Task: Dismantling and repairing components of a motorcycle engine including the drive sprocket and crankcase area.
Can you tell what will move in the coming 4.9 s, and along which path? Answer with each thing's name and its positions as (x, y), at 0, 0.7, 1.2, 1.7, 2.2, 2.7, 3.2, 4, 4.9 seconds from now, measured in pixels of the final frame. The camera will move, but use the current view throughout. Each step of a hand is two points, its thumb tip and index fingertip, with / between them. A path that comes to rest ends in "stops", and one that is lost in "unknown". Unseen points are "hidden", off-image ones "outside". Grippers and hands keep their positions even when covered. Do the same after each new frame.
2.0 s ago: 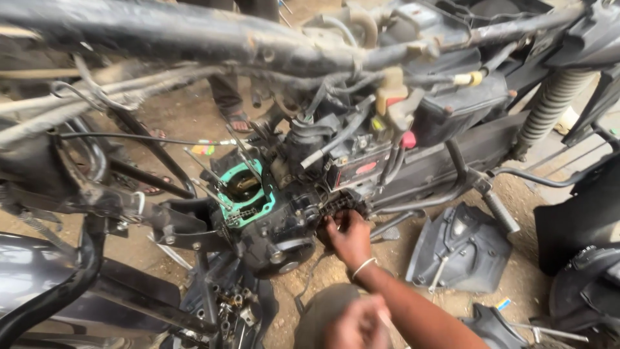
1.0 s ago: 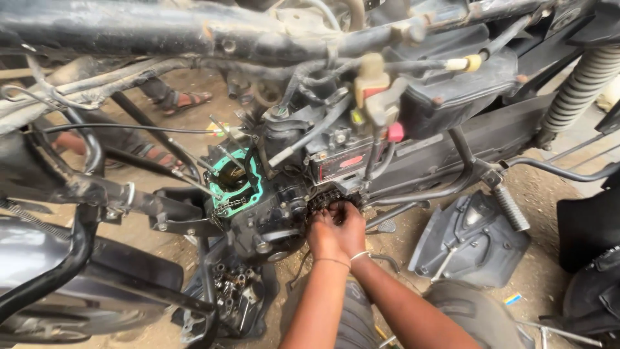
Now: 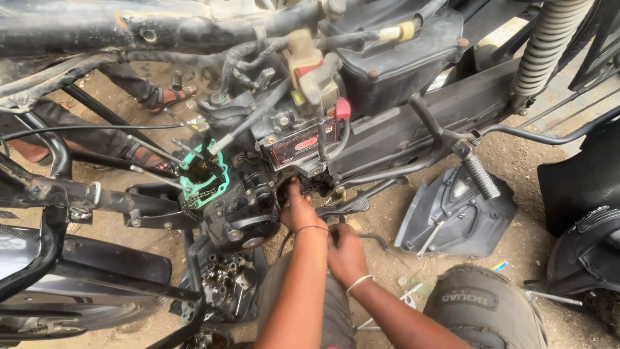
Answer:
small steel drive sprocket: hidden hidden hidden hidden hidden (300, 201) (305, 191) (299, 184) (301, 184)
greasy drive chain: (314, 183) (314, 183) (314, 183) (314, 183) (314, 183) (295, 187) (301, 184) stops
left hand: (294, 178)/(299, 189) (294, 178)/(300, 191) (293, 179)/(296, 183) (294, 178)/(297, 184) (294, 177)/(296, 186) (287, 194)/(294, 190) (303, 190)/(299, 188) stops
right hand: (325, 235)/(330, 232) (328, 232)/(333, 229) (328, 233)/(333, 226) (323, 234)/(333, 228) (322, 234)/(329, 228) (317, 202)/(309, 187) (313, 180)/(306, 167) (303, 180)/(301, 168) (306, 181)/(303, 170)

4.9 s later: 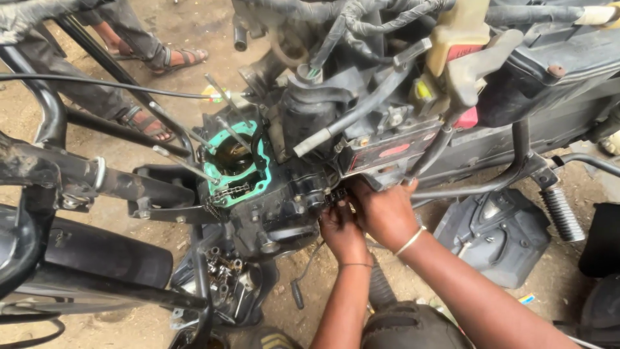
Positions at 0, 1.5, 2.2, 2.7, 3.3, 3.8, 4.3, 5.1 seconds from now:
small steel drive sprocket: (342, 201) (346, 210) (363, 218) (358, 215) (360, 215) (367, 210) (376, 205) (442, 262)
greasy drive chain: (337, 195) (340, 202) (358, 210) (353, 208) (354, 210) (357, 205) (359, 200) (359, 206)
left hand: (342, 203)/(343, 201) (345, 209)/(339, 205) (357, 220)/(349, 208) (353, 220)/(346, 208) (357, 220)/(352, 209) (359, 214)/(349, 205) (351, 213)/(342, 202) (341, 215)/(333, 207)
right hand: (351, 200)/(349, 186) (362, 205)/(352, 187) (378, 222)/(385, 205) (366, 224)/(376, 203) (365, 220)/(374, 205) (366, 215)/(380, 204) (387, 209)/(405, 200) (435, 263)/(457, 263)

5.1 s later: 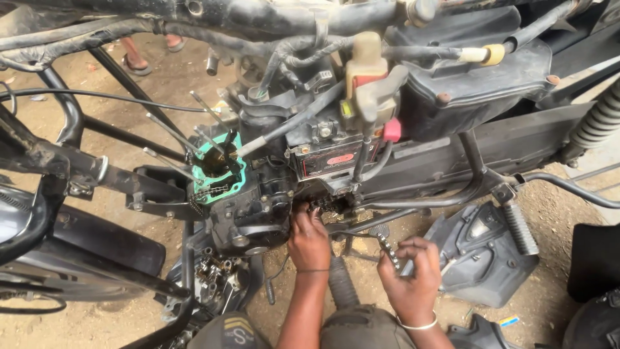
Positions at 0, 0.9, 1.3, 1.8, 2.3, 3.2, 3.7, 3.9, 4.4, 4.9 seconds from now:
small steel drive sprocket: (389, 254) (400, 263) (381, 255) (378, 258) (390, 266) (390, 281) (389, 271) (385, 274) (390, 284) (391, 286)
greasy drive chain: (329, 207) (315, 199) stops
left hand: (312, 214)/(305, 206) (362, 250)/(355, 237) (378, 264)/(379, 251) (375, 265)/(377, 253) (388, 275)/(389, 262) (391, 288)/(386, 275) (385, 278)/(383, 266) (384, 280)/(383, 268) (389, 288)/(382, 281) (391, 289)/(385, 282)
right hand: (384, 255)/(400, 255) (405, 262)/(411, 252) (397, 255)/(397, 243) (400, 252)/(395, 252) (415, 264)/(410, 263) (464, 270)/(464, 268) (459, 275)/(458, 267) (453, 277)/(454, 270) (419, 291)/(413, 278) (406, 288)/(404, 278)

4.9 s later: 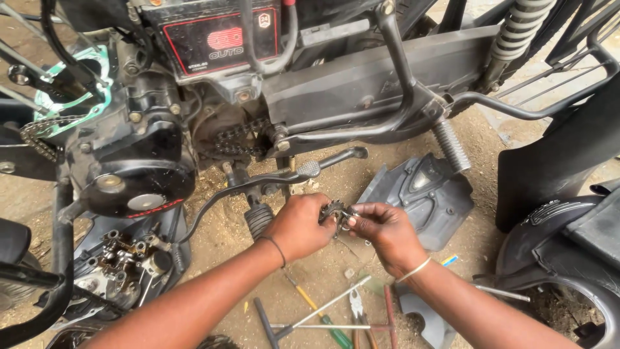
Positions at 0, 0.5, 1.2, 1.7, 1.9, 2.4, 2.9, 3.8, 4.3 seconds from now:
left hand: (333, 220)/(327, 214) (332, 218)/(324, 212) (333, 221)/(325, 212) (333, 221)/(326, 210) (334, 222)/(327, 210) (337, 220)/(331, 209) (336, 222)/(332, 204) (333, 208)/(336, 183) (331, 213)/(335, 186)
right hand: (352, 222)/(349, 213) (345, 220)/(343, 215) (352, 213)/(345, 223) (353, 212)/(349, 220) (355, 211)/(351, 219) (359, 213)/(354, 225) (356, 213)/(354, 225) (374, 225)/(369, 214) (342, 215)/(341, 202)

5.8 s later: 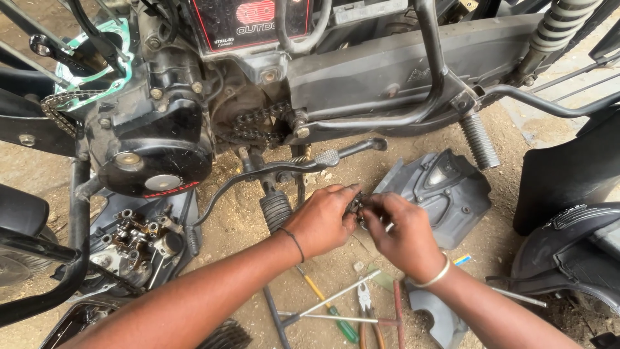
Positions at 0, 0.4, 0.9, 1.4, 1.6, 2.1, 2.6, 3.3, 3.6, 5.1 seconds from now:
left hand: (350, 219)/(356, 185) (352, 220)/(358, 189) (357, 217)/(363, 195) (357, 218)/(360, 209) (355, 220)/(358, 209) (352, 223)/(349, 221) (352, 224)/(350, 220) (353, 222)/(350, 220) (354, 221)/(353, 212) outside/(443, 345)
right hand: (363, 214)/(368, 204) (363, 213)/(374, 214) (366, 216)/(379, 218) (367, 220)/(380, 217) (363, 221)/(375, 212) (363, 223)/(372, 212) (364, 224)/(373, 212) (359, 220)/(366, 215) (361, 222)/(370, 211) (436, 210)/(442, 220)

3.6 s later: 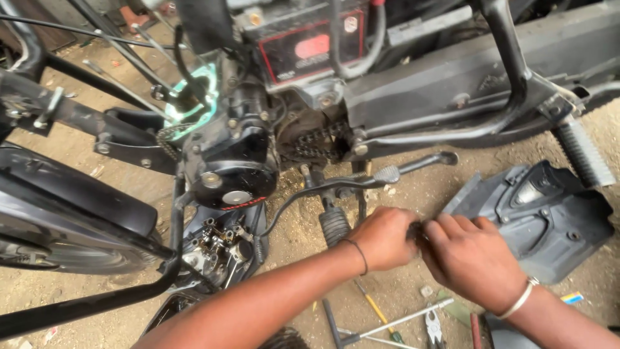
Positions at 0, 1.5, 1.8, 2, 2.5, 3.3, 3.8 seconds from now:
T-wrench with black handle: (389, 325) (389, 325) (389, 325) (389, 325) (389, 325) (389, 325) (375, 331)
left hand: (413, 244)/(412, 234) outside unknown
right hand: (421, 247)/(432, 235) (515, 233)/(524, 244) (496, 242)/(511, 247) (491, 244)/(502, 245) (493, 249)/(501, 248) (450, 276)/(444, 252) (427, 341)/(411, 327)

